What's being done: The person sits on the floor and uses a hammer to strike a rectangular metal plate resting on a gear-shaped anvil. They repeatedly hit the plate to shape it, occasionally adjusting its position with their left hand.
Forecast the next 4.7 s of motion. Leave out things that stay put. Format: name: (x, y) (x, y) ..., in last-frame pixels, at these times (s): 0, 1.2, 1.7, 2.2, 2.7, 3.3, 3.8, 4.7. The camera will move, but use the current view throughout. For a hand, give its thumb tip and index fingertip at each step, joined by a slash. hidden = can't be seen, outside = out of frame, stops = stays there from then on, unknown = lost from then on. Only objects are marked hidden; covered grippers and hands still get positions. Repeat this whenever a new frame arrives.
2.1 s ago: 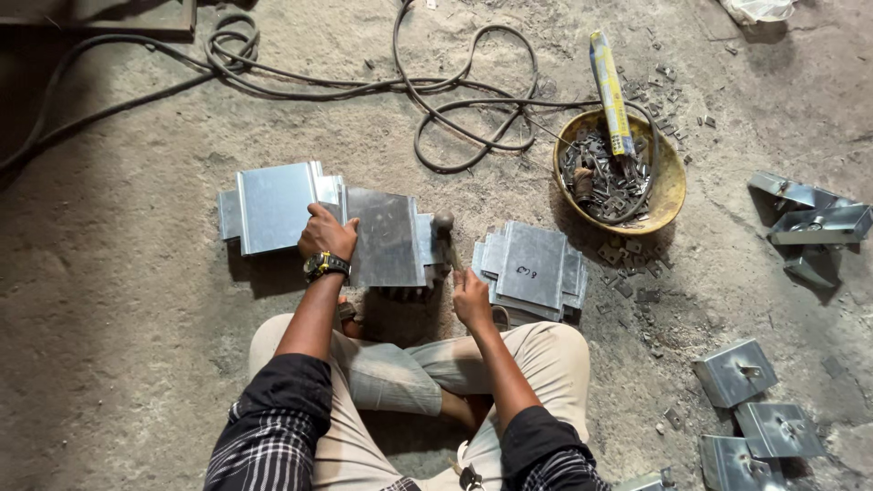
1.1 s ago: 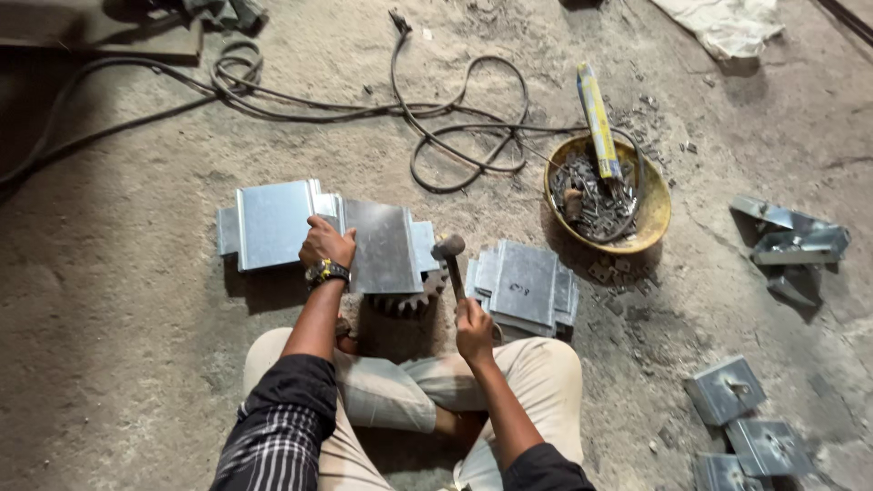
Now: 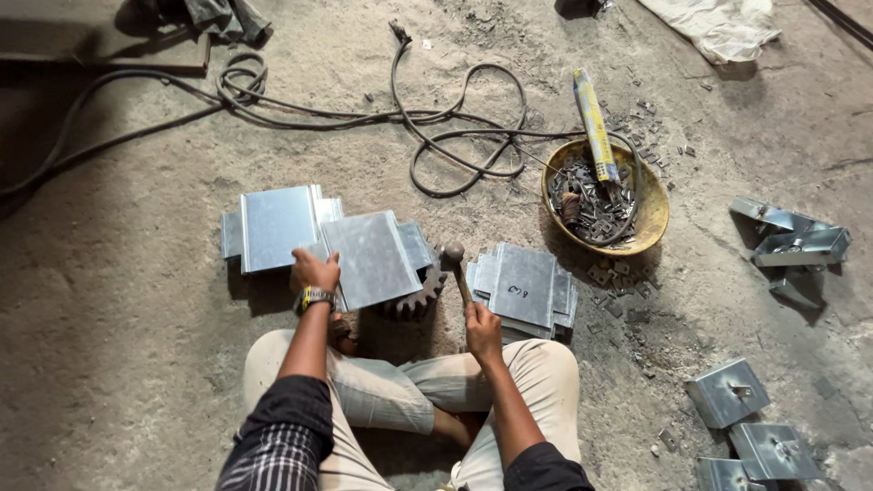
hammer with wooden handle: (458, 274) (477, 275) (478, 273) (449, 279) (452, 286) (496, 267) (704, 243) (668, 185)
rectangular metal plate with tabs: (371, 259) (384, 264) (392, 267) (398, 292) (409, 305) (392, 296) (407, 304) (413, 297)
left hand: (337, 256)/(307, 261) (403, 323)/(399, 328) (361, 278)/(326, 273) (414, 334)/(416, 340) (366, 304)/(330, 299) (355, 287)/(331, 285) (371, 300)/(345, 297) (377, 295)/(354, 292)
right hand: (470, 302)/(469, 313) (485, 299)/(482, 308) (481, 297)/(482, 310) (462, 307)/(469, 315) (460, 309)/(467, 315) (494, 295)/(493, 310) (630, 269)/(597, 239) (580, 238)/(561, 231)

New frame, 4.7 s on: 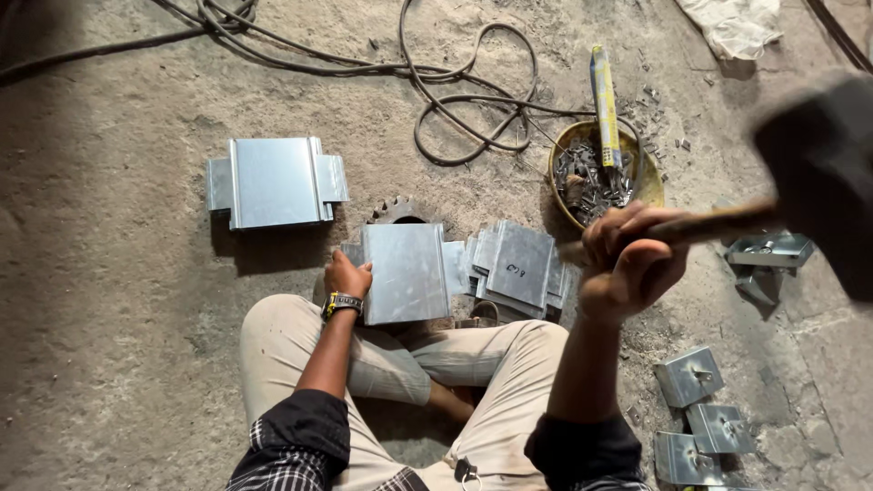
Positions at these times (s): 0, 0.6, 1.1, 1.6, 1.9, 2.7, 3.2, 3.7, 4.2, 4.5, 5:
hammer with wooden handle: (750, 218) (556, 215) (460, 251) (610, 254) (477, 225) (509, 222) (453, 238) (556, 262) (651, 221) (470, 246) (747, 292)
rectangular metal plate with tabs: (405, 273) (406, 277) (405, 273) (401, 267) (399, 267) (397, 261) (399, 252) (399, 257) (398, 254) stops
left hand: (368, 268)/(343, 262) (367, 266)/(341, 260) (367, 264)/(341, 259) (362, 258)/(338, 253) (361, 257)/(336, 255) (361, 252)/(338, 248) (361, 248)/(336, 243) (361, 249)/(338, 247) (361, 244)/(337, 242) stops
right hand: (645, 257)/(617, 243) (536, 260)/(523, 266) (467, 280)/(459, 282) (543, 268)/(528, 257) (472, 263)/(464, 278) (492, 265)/(488, 274) (462, 271)/(460, 277) (509, 273)/(499, 266) (581, 274)/(560, 259) (465, 275)/(456, 278) (598, 284)/(586, 266)

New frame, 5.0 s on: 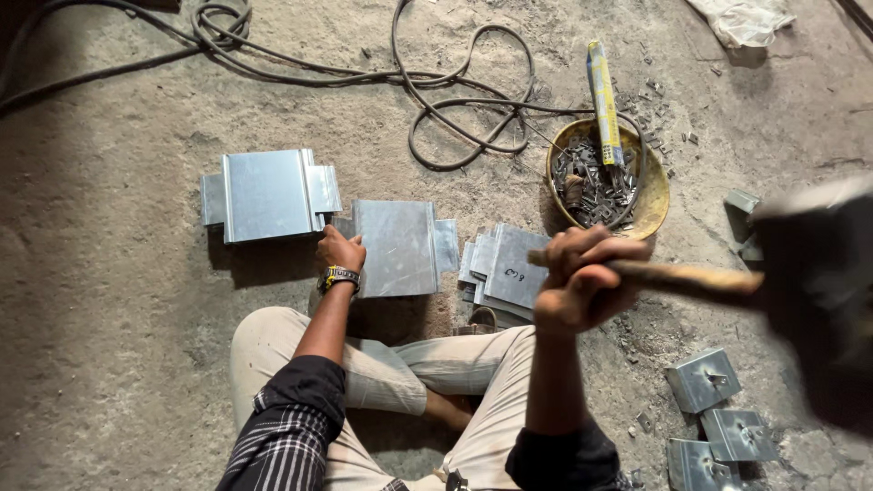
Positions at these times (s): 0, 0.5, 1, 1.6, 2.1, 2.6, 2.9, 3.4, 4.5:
hammer with wooden handle: (743, 288) (527, 216) (447, 247) (559, 267) (621, 209) (458, 234) (686, 283) (520, 219) (542, 260)
rectangular metal plate with tabs: (396, 248) (398, 245) (397, 240) (398, 239) (395, 236) (394, 236) (395, 237) (396, 237) (399, 228)
left hand: (358, 239)/(334, 236) (359, 236)/(337, 235) (360, 231)/(337, 230) (360, 231)/(338, 230) (356, 226)/(335, 224) (356, 230)/(333, 228) (358, 226)/(337, 224) (360, 225)/(338, 224) (360, 218)/(337, 218)
right hand: (588, 282)/(576, 263) (500, 265)/(496, 274) (449, 285)/(448, 295) (498, 271)/(504, 266) (567, 283)/(550, 273) (467, 282)/(462, 289) (567, 308)/(560, 285) (508, 281)/(500, 285) (500, 281)/(498, 279)

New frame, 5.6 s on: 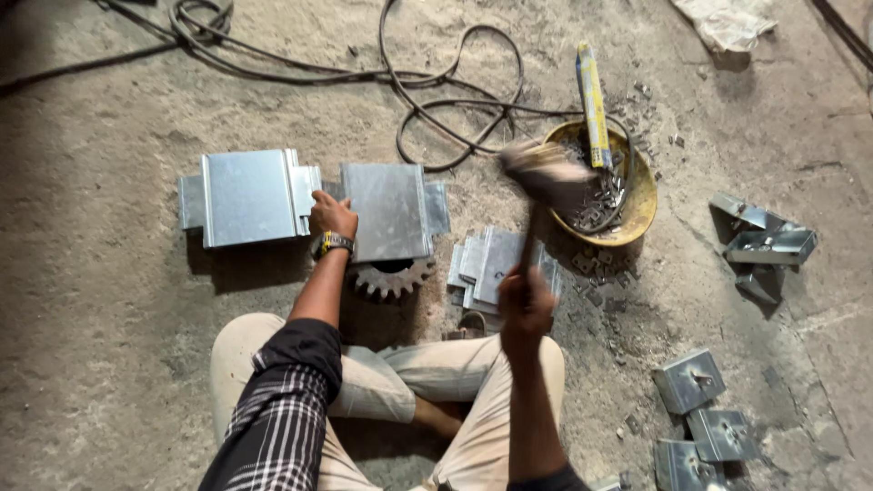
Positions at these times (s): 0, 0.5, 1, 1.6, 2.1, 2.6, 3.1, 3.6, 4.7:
hammer with wooden handle: (535, 213) (447, 241) (602, 293) (748, 305) (528, 229) (454, 245) (471, 252) (465, 245) (440, 252)
right hand: (509, 274)/(501, 282) (453, 289)/(453, 299) (517, 294)/(513, 283) (602, 314)/(587, 298) (502, 285)/(495, 293) (458, 290)/(458, 303) (460, 289)/(456, 295) (458, 288)/(456, 288) (451, 296)/(449, 305)

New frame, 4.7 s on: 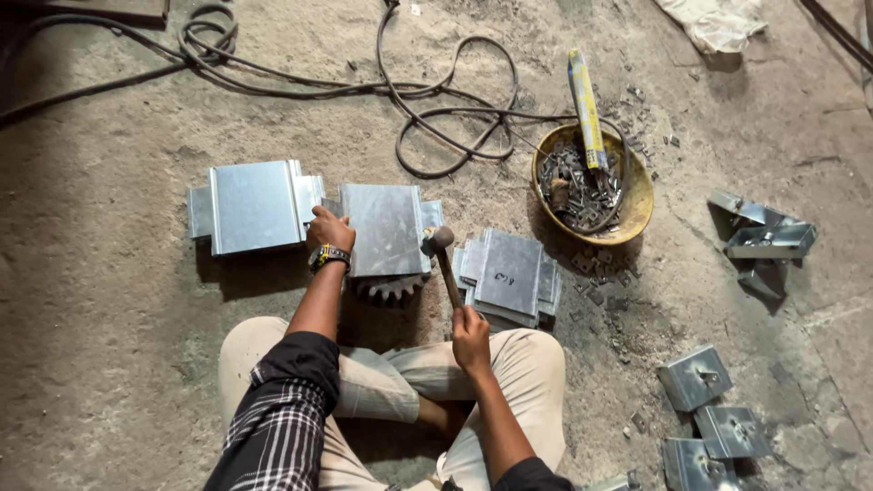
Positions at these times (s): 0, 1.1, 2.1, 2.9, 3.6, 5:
rectangular metal plate with tabs: (383, 229) (384, 234) (389, 242) (389, 242) (390, 239) (386, 253)
left hand: (345, 219)/(323, 217) (348, 224)/(326, 222) (353, 230)/(330, 228) (350, 231)/(328, 228) (351, 227)/(327, 224) (348, 239)/(325, 235)
right hand: (456, 306)/(455, 315) (454, 299)/(451, 310) (455, 293)/(454, 302) (458, 295)/(455, 302) (465, 299)/(463, 306) (456, 287)/(455, 294)

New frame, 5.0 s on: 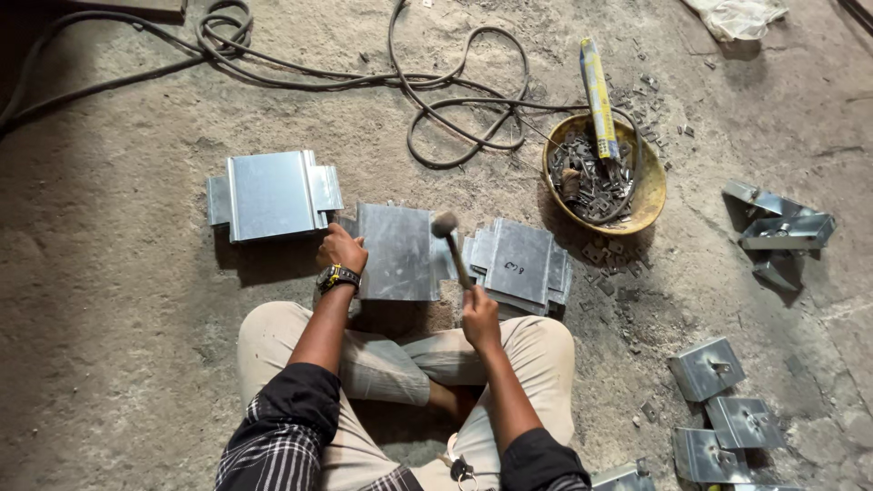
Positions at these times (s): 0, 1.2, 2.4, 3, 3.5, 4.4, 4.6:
hammer with wooden handle: (453, 247) (465, 241) (458, 242) (451, 259) (452, 244) (475, 235) (472, 230)
rectangular metal plate with tabs: (397, 252) (400, 258) (398, 255) (400, 261) (400, 262) (377, 249) (375, 245)
left hand: (360, 239)/(337, 235) (364, 245)/(339, 239) (364, 245)/(342, 241) (364, 247)/(341, 244) (364, 249)/(340, 248) (339, 237)/(315, 235) (337, 232)/(316, 227)
right hand: (466, 286)/(465, 293) (476, 281)/(472, 293) (477, 291)/(475, 301) (471, 289)/(471, 299) (473, 275)/(471, 288) (484, 277)/(479, 289) (477, 277)/(474, 286)

